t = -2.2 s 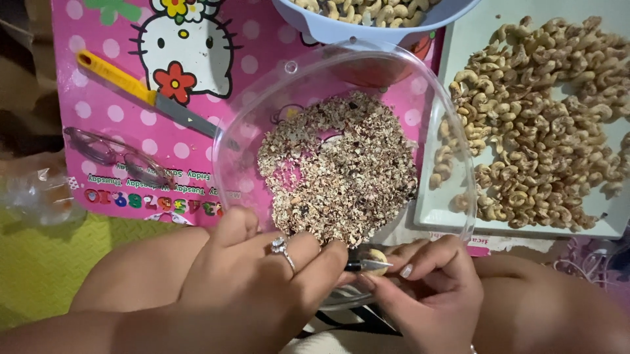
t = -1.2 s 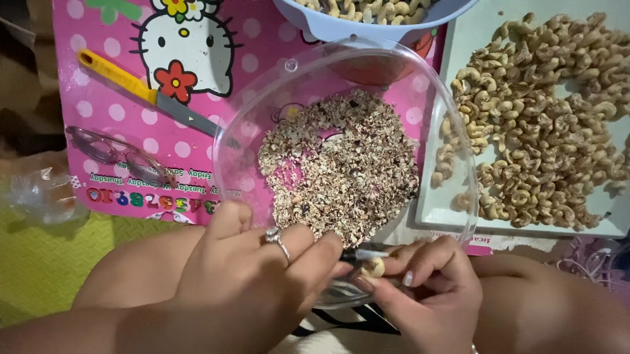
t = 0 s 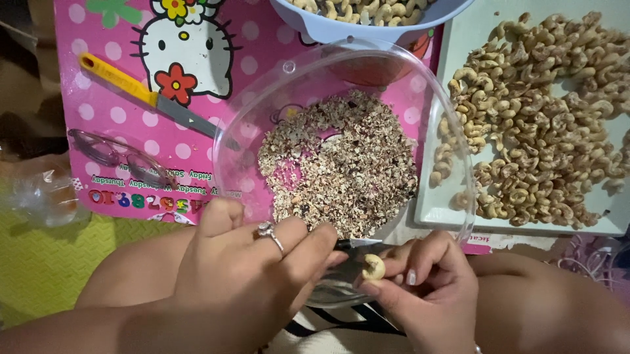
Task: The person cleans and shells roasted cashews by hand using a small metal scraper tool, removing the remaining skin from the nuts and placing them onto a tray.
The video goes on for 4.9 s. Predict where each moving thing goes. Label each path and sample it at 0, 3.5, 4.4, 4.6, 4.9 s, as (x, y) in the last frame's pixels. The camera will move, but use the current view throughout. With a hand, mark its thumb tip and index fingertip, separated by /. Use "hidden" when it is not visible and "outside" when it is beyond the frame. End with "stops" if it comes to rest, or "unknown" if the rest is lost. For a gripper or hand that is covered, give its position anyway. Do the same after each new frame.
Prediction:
small black-handled metal scraper: (348, 243) (355, 278) (352, 273) (351, 269) (347, 269)
left hand: (342, 253)/(320, 247) (286, 262)/(278, 286) (291, 236)/(307, 282) (284, 225)/(285, 252) (343, 282)/(323, 250)
right hand: (366, 282)/(417, 280) (379, 281)/(396, 264) (377, 279)/(393, 249) (371, 281)/(374, 250) (375, 277)/(372, 249)

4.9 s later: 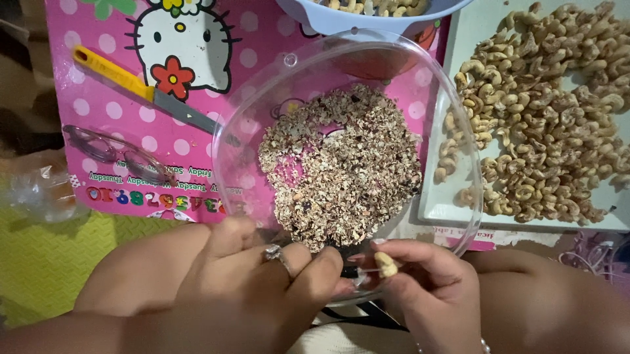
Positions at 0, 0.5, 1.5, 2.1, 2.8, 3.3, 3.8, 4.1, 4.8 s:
pale cashew nut: (385, 265) (391, 265) (387, 265) (398, 262) (388, 267) (390, 265) (388, 265) (387, 269) (389, 261)
left hand: (349, 285)/(328, 252) (341, 285)/(323, 249) (345, 281)/(312, 278) (341, 281)/(316, 266) (340, 277)/(305, 285) (346, 276)/(310, 279) (348, 278)/(311, 283) (347, 279)/(311, 283) (343, 280)/(325, 302)
right hand: (381, 278)/(377, 249) (398, 270)/(386, 254) (400, 267)/(384, 255) (406, 267)/(399, 248) (397, 266)/(386, 253) (398, 267)/(391, 251) (397, 272)/(389, 253) (397, 275)/(387, 254) (397, 274)/(392, 253)

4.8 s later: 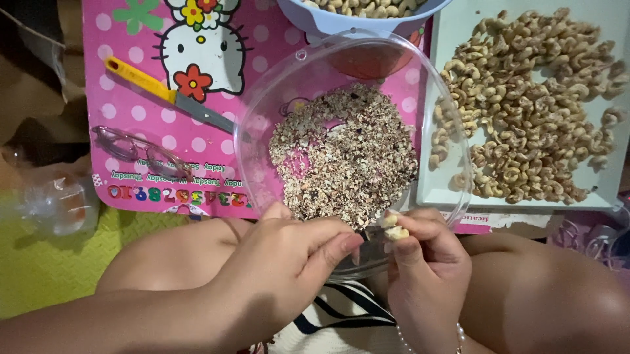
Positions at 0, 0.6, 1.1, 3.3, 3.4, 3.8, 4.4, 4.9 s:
small black-handled metal scraper: (361, 235) (313, 218) (315, 205) (320, 266) (336, 265) (354, 253) (378, 247) (390, 257)
pale cashew nut: (394, 229) (384, 202) hidden hidden hidden hidden hidden hidden
pale cashew nut: hidden hidden hidden (582, 213) (569, 234) (458, 241) (403, 235) (410, 246)
left hand: (355, 239)/(338, 266) (308, 233)/(310, 221) (306, 218)/(309, 208) (309, 270)/(316, 249) (324, 298)/(337, 245) (294, 257)/(301, 250) (365, 250)/(361, 227) (379, 266)/(370, 247)
right hand: (402, 238)/(396, 223) (388, 212)/(385, 197) (505, 74)/outside (572, 224)/(571, 210) (553, 248)/(553, 227) (450, 260)/(447, 231) (401, 245)/(400, 222) (405, 264)/(406, 231)

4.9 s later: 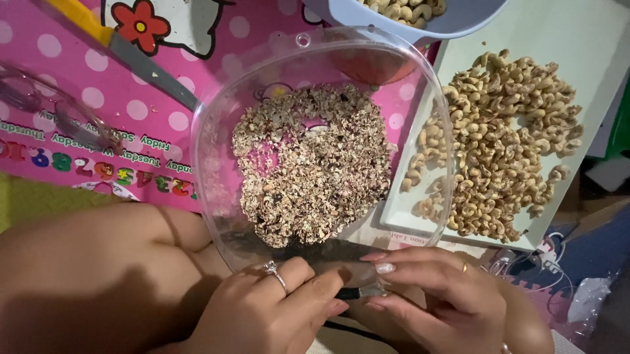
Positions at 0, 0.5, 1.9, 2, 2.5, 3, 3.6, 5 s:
small black-handled metal scraper: (356, 292) (354, 286) (351, 274) (351, 275) (350, 282) (351, 278) (349, 271) (349, 281)
pale cashew nut: (382, 286) (379, 287) (372, 276) (373, 276) (369, 283) (368, 279) (372, 274) (377, 281)
left hand: (343, 299)/(337, 277) (342, 289)/(338, 267) (339, 273)/(335, 252) (329, 272)/(334, 251) (345, 288)/(334, 257) (344, 282)/(335, 251) (318, 268)/(334, 244) (340, 287)/(334, 259)
right hand: (372, 303)/(382, 271) (369, 296)/(375, 258) (363, 292)/(368, 251) (362, 294)/(368, 253) (361, 297)/(368, 262) (354, 288)/(366, 254) (360, 284)/(368, 253) (374, 305)/(375, 261)

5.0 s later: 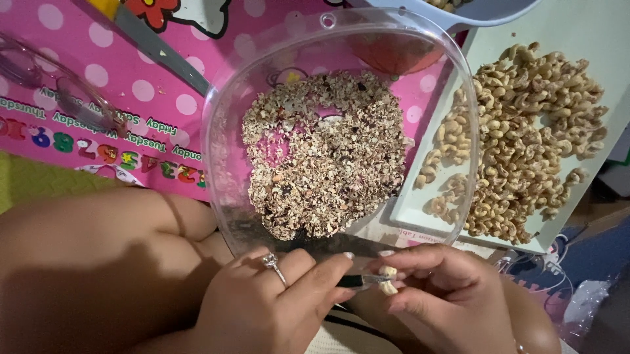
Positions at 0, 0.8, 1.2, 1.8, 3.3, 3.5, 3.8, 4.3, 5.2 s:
small black-handled metal scraper: (360, 280) (362, 278) (359, 277) (363, 287) (360, 280) (355, 270) (347, 264) (358, 281) (359, 283)
pale cashew nut: (388, 280) (385, 279) (390, 281) (393, 283) (387, 270) (385, 272) (385, 267) (387, 269) (387, 276)
left hand: (350, 286)/(346, 257) (357, 281)/(347, 250) (351, 283)/(344, 250) (354, 289)/(344, 275) (354, 281)/(342, 250) (347, 273)/(338, 239) (337, 269)/(330, 238) (346, 287)/(343, 252) (349, 291)/(346, 254)
right hand: (384, 305)/(386, 260) (383, 303)/(388, 263) (393, 304)/(396, 266) (389, 299)/(399, 275) (383, 289)/(382, 257) (381, 289)/(380, 260) (403, 283)/(379, 252) (392, 287)/(405, 272) (390, 295)/(392, 288)

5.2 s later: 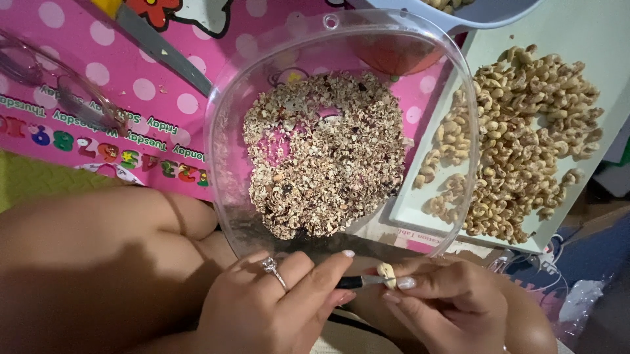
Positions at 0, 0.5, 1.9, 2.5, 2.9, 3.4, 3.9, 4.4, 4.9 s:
small black-handled metal scraper: (359, 281) (358, 284) (352, 270) (358, 278) (335, 239) (272, 237) (354, 249) (325, 290) (294, 281)
pale cashew nut: hidden hidden hidden hidden hidden (462, 216) (513, 231) (383, 307) (338, 311)
left hand: (350, 290)/(347, 253) (348, 286)/(343, 255) (341, 279)/(339, 240) (347, 289)/(346, 253) (319, 247)/(336, 222) (268, 268)/(279, 218) (342, 264)/(354, 243) (347, 305)/(348, 285) (340, 317)/(333, 306)
right hand: (390, 294)/(392, 286) (388, 297)/(403, 291) (385, 296)/(407, 285) (624, 73)/outside (558, 210)/(576, 197) (471, 217)/(467, 208) (517, 241)/(522, 231) (445, 319)/(413, 311) (344, 346)/(353, 288)

